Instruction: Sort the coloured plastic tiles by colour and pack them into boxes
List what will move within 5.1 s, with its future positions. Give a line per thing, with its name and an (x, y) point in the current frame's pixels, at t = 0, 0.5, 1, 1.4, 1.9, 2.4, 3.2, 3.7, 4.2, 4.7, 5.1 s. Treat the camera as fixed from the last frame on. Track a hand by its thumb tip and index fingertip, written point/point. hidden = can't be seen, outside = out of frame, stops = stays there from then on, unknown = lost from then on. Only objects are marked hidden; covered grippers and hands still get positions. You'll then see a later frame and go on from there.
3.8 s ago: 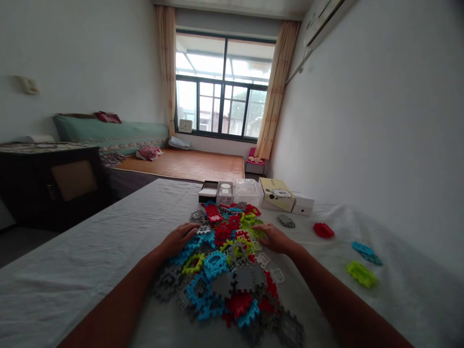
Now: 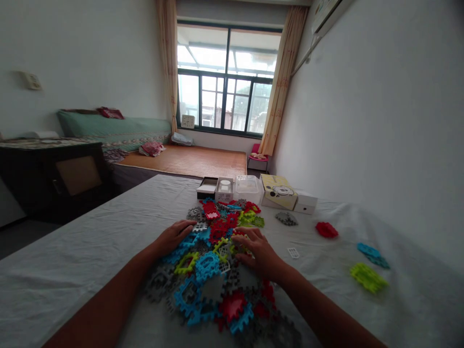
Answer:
grey frame tile: (238, 250) (261, 224) (280, 216) (280, 215) (280, 215) (280, 215) hidden hidden hidden hidden hidden
solid grey tile: (249, 276) (249, 276) (249, 276) (249, 276) (249, 273) (287, 219) (287, 218) (287, 218) hidden hidden hidden
solid grey tile: (213, 290) (213, 290) (213, 290) (213, 290) (213, 290) (213, 290) (211, 291) (222, 256) (284, 221) (282, 223) (281, 225)
right hand: (239, 257)/(232, 240) (268, 221)/(270, 224) (287, 223)/(284, 218) (251, 244)/(248, 234) (250, 287)/(245, 268) (290, 218)/(289, 212) (227, 288)/(223, 267) (232, 255)/(226, 252) (289, 221)/(292, 222) (287, 223)/(288, 225) (281, 231)/(280, 228)

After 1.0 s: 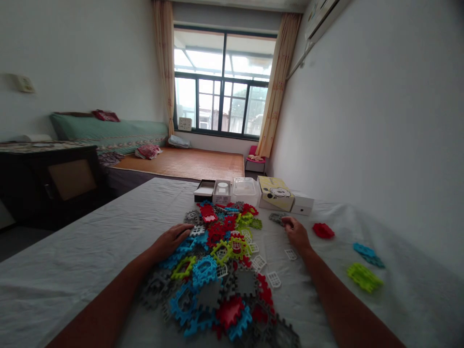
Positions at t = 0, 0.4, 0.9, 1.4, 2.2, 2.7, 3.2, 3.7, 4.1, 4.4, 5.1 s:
solid grey tile: (245, 281) (245, 281) (247, 276) (285, 220) (284, 220) (284, 220) hidden hidden hidden hidden hidden
solid grey tile: (209, 295) (209, 295) (209, 295) (209, 295) (209, 295) (220, 260) (282, 223) (280, 225) (279, 226) (278, 218) hidden
solid grey tile: hidden hidden hidden (247, 283) (247, 283) (247, 283) (247, 283) (247, 283) (247, 283) (247, 283) (261, 228)
right hand: (285, 225)/(282, 219) (249, 246)/(246, 237) (248, 290)/(243, 271) (288, 219)/(286, 213) (225, 292)/(221, 271) (230, 258)/(224, 256) (287, 222)/(289, 223) (284, 225)/(286, 227) (279, 233)/(278, 229) (275, 225)/(272, 222) (267, 227)/(270, 228)

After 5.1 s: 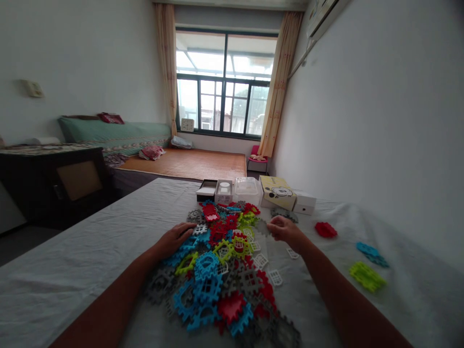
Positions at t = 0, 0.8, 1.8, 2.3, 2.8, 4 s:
solid grey tile: (262, 227) (279, 219) (278, 220) (278, 220) hidden hidden
grey frame tile: (264, 308) (264, 308) (264, 308) (269, 293) (280, 219) (278, 216)
right hand: (269, 226)/(272, 227) (280, 223)/(282, 220) (277, 313)/(260, 292) (274, 291)/(267, 276) (285, 222)/(290, 221) (276, 227)/(275, 228)

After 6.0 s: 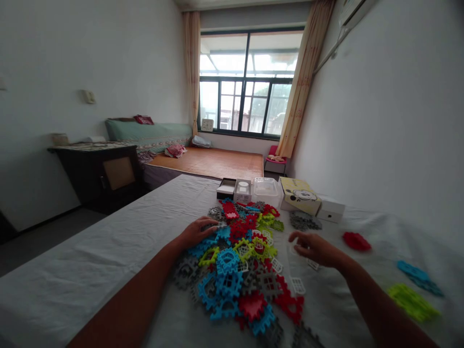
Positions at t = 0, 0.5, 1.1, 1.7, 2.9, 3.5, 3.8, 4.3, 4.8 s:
small white window insert: hidden hidden hidden hidden (274, 234) (301, 248) hidden hidden hidden
small white window insert: (298, 285) (298, 285) (298, 285) (298, 285) (298, 285) (298, 285) (298, 283) (304, 253) hidden
solid lime green tile: hidden hidden hidden hidden (262, 230) (258, 241) stops
right hand: (297, 249)/(290, 246) (277, 245)/(268, 233) (295, 239)/(290, 240) (276, 250)/(266, 240) (275, 233)/(269, 227) (302, 237)/(297, 236) (298, 276)/(292, 263) (299, 255)/(299, 258) (278, 268)/(279, 260)

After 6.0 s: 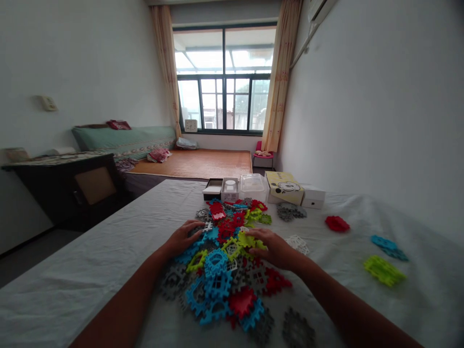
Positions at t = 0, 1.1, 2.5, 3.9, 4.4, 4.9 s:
solid lime green tile: (247, 240) (248, 259) (248, 259) (250, 257) (280, 230) (374, 258)
right hand: (252, 251)/(245, 235) (283, 228)/(279, 227) (284, 230)/(282, 229) (250, 265)/(249, 250) (277, 224)/(277, 224) (371, 246)/(379, 254)

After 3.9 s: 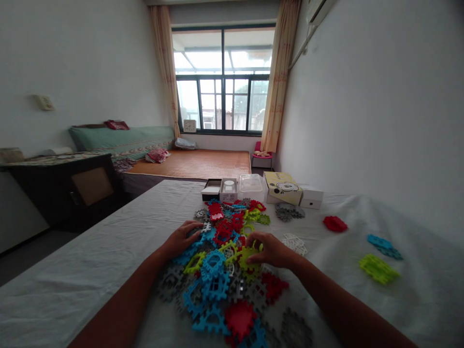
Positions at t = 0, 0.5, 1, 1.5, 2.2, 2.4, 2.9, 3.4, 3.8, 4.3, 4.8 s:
solid lime green tile: (249, 257) (278, 230) (371, 257) (351, 248) (354, 255) (354, 255) (354, 255) (354, 255) (354, 255) (354, 255) hidden
lime green frame tile: hidden hidden hidden (254, 245) (260, 249) (272, 247) (380, 269) (380, 273) (380, 273) (380, 273) hidden
lime green frame tile: hidden hidden hidden hidden hidden hidden hidden hidden (257, 253) (261, 246) (325, 246)
right hand: (248, 265)/(248, 250) (275, 224)/(275, 224) (368, 246)/(376, 254) (341, 248)/(343, 246) (270, 256)/(268, 254) (280, 248)/(278, 247) (392, 267)/(393, 269) (270, 262)/(249, 251) (262, 264)/(255, 249) (263, 241)/(267, 245) (324, 238)/(326, 241)

